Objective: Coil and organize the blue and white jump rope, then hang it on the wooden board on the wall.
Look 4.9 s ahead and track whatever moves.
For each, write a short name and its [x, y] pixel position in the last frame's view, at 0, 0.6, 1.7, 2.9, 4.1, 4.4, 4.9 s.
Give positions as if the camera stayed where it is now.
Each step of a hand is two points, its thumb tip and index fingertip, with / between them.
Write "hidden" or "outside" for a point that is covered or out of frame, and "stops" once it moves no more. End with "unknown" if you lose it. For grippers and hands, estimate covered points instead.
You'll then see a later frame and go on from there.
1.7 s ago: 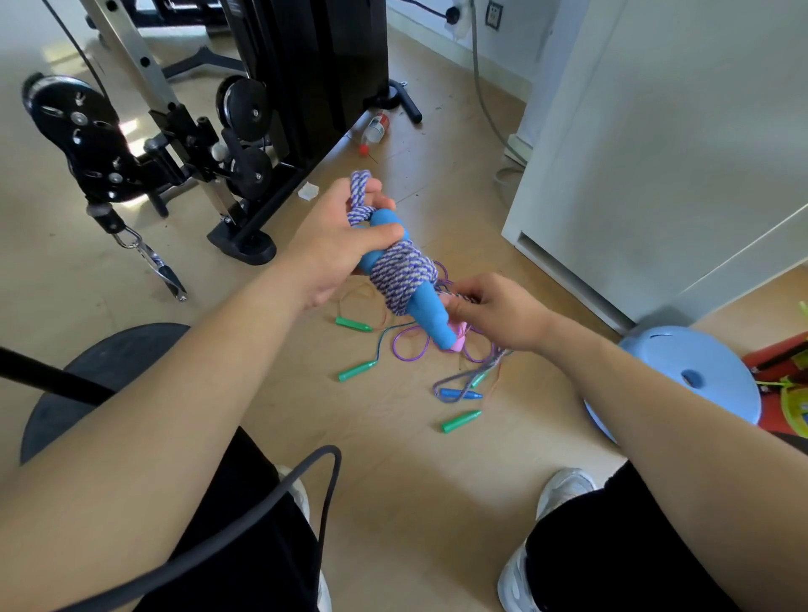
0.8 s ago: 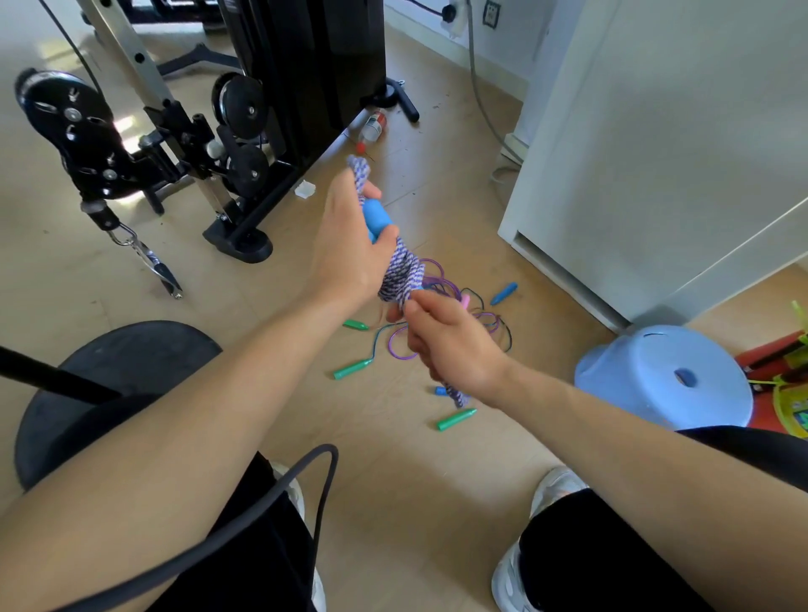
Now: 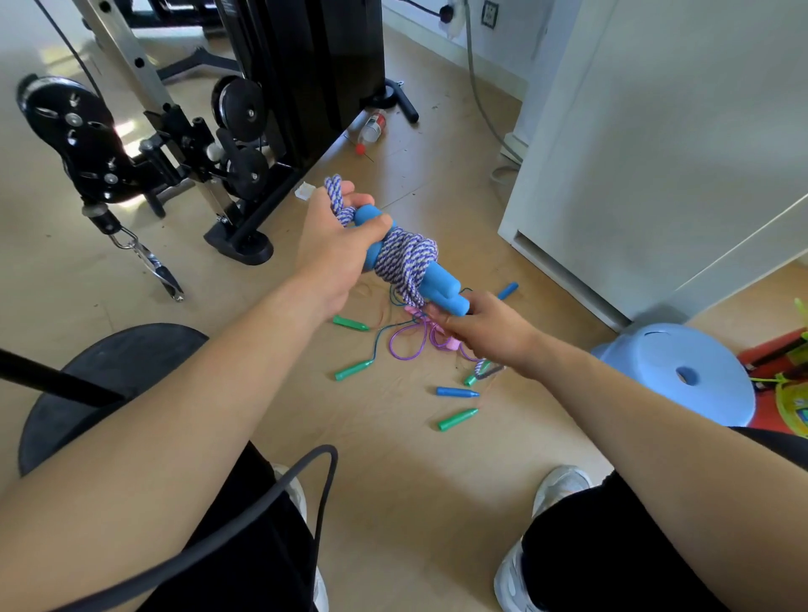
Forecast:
blue and white jump rope with blue handles: [404, 259] [393, 255] [424, 269] [417, 342] [450, 330] [442, 328] [446, 339]
left hand: [390, 217]/[357, 189] [359, 206]/[337, 181] [422, 264]/[385, 214] [428, 328]/[437, 269] [406, 250]/[432, 260] [399, 244]/[436, 250] [396, 257]/[425, 257]
right hand: [427, 311]/[454, 331] [446, 297]/[430, 308] [444, 308]/[438, 322] [473, 327]/[450, 361] [475, 208]/[434, 250] [448, 221]/[427, 252] [429, 248]/[434, 272]

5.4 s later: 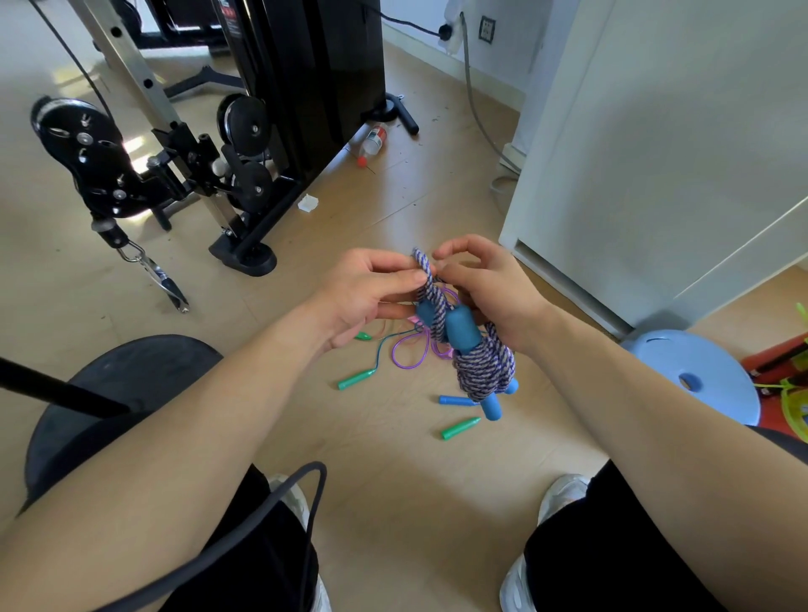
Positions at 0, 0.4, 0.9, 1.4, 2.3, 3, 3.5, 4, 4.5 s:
blue and white jump rope with blue handles: [475, 353] [462, 354] [441, 330] [429, 318] [410, 338] [411, 345] [419, 316] [435, 289] [440, 212]
left hand: [423, 280]/[436, 273] [419, 282]/[426, 269] [406, 259]/[418, 252] [399, 242]/[414, 241] [404, 240]/[421, 236] [387, 223]/[403, 215] [385, 221]/[370, 214] [446, 225]/[442, 220] [425, 185]/[423, 181]
right hand: [432, 270]/[433, 260] [421, 258]/[406, 253] [413, 243]/[426, 270] [404, 263]/[428, 289] [412, 311]/[443, 329] [414, 317]/[443, 341] [430, 275]/[449, 304] [445, 249]/[466, 280] [448, 188]/[447, 200]

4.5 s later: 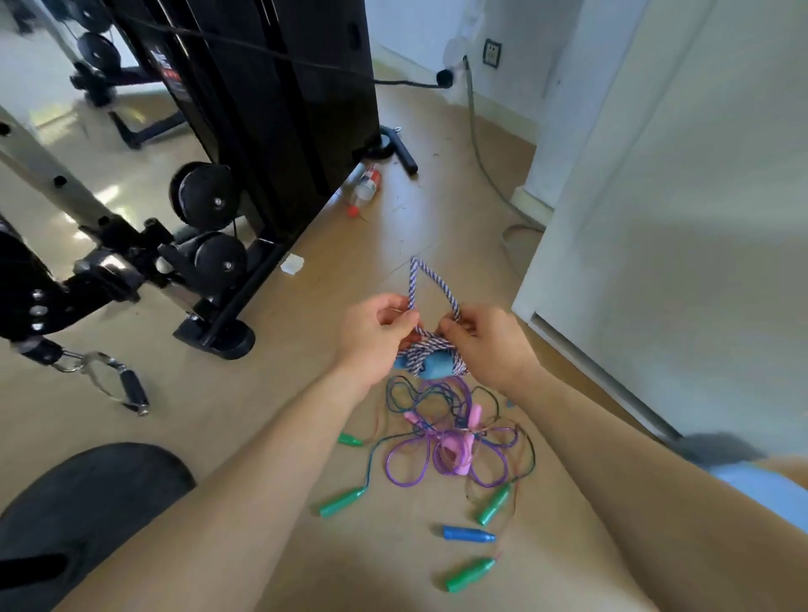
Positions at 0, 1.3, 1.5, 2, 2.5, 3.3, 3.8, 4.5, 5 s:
blue and white jump rope with blue handles: [433, 353] hidden hidden hidden hidden outside outside outside outside

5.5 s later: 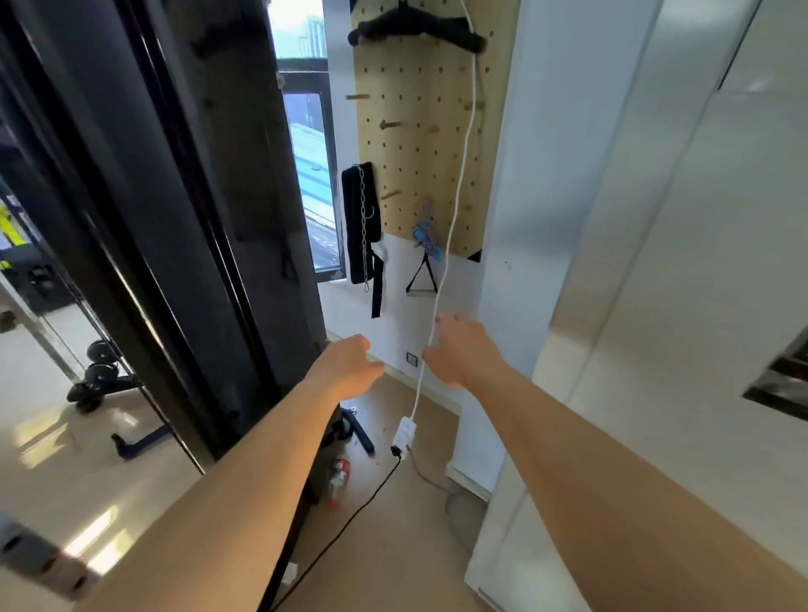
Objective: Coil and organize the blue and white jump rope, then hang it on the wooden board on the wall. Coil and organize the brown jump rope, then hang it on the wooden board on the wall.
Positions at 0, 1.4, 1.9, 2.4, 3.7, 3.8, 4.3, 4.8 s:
left hand: [378, 362]/[366, 337] outside outside outside outside outside outside outside
right hand: [433, 346]/[440, 323] outside outside outside outside outside outside outside

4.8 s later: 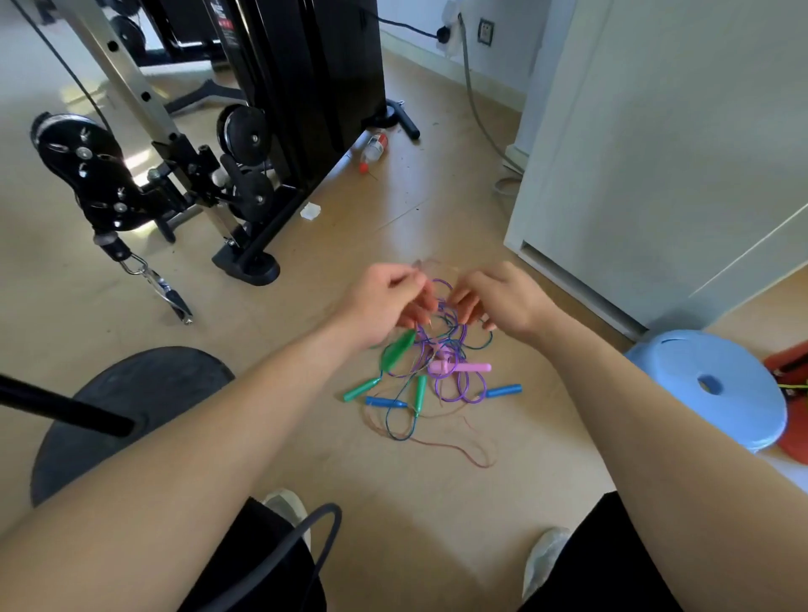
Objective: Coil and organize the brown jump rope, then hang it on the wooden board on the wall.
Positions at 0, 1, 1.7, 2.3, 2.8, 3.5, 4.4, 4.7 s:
brown jump rope with green handles: [409, 331] [432, 357] [407, 314] [363, 283] [420, 342] [415, 301] [416, 320] [394, 287]
left hand: [418, 277]/[429, 295] [443, 324]/[451, 336] [416, 279]/[424, 302] [337, 234]/[349, 242] [407, 333]/[423, 337] [404, 302]/[402, 301] [414, 293]/[425, 305] [370, 255]/[386, 263]
right hand: [461, 280]/[449, 306] [451, 289]/[448, 303] [483, 280]/[477, 296] [485, 384]/[491, 395] [439, 298]/[435, 310] [476, 289]/[469, 298] [491, 295]/[470, 286] [423, 384]/[410, 376]

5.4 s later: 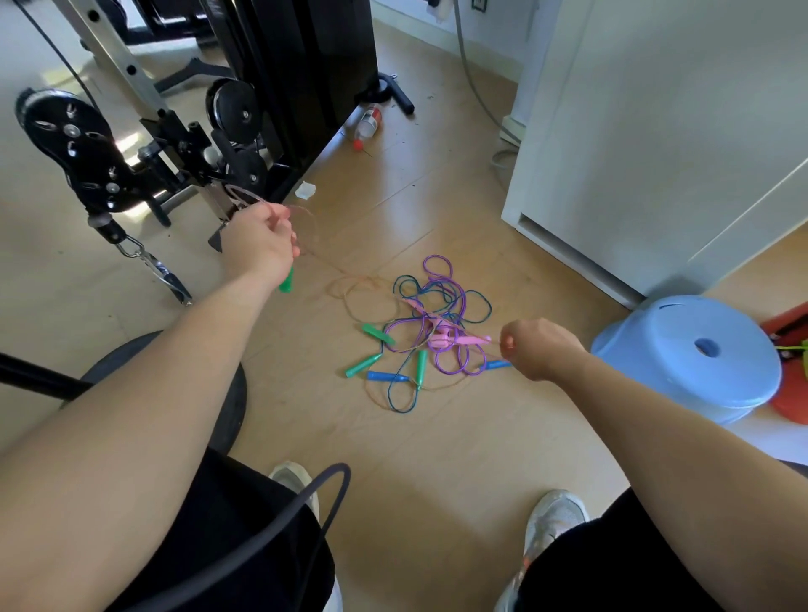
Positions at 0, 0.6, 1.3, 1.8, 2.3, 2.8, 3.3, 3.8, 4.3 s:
brown jump rope with green handles: [309, 252] [438, 303] [422, 265] [380, 315] [410, 332] [444, 310] [452, 332] [404, 348] [407, 330]
left hand: [277, 220]/[288, 214] [446, 298]/[456, 298] [404, 213]/[424, 220] [358, 297]/[367, 287] [431, 275]/[433, 252] [446, 301]/[449, 318] [462, 315]/[471, 336] [441, 335]/[435, 356] [437, 288]/[441, 322]
right hand: [517, 347]/[508, 354] [452, 249]/[454, 256] [416, 349]/[406, 348] [464, 280]/[481, 316] [438, 258]/[437, 290] [467, 248]/[461, 268] [485, 240]/[490, 272] [478, 295]/[487, 294] [448, 279]/[460, 304]

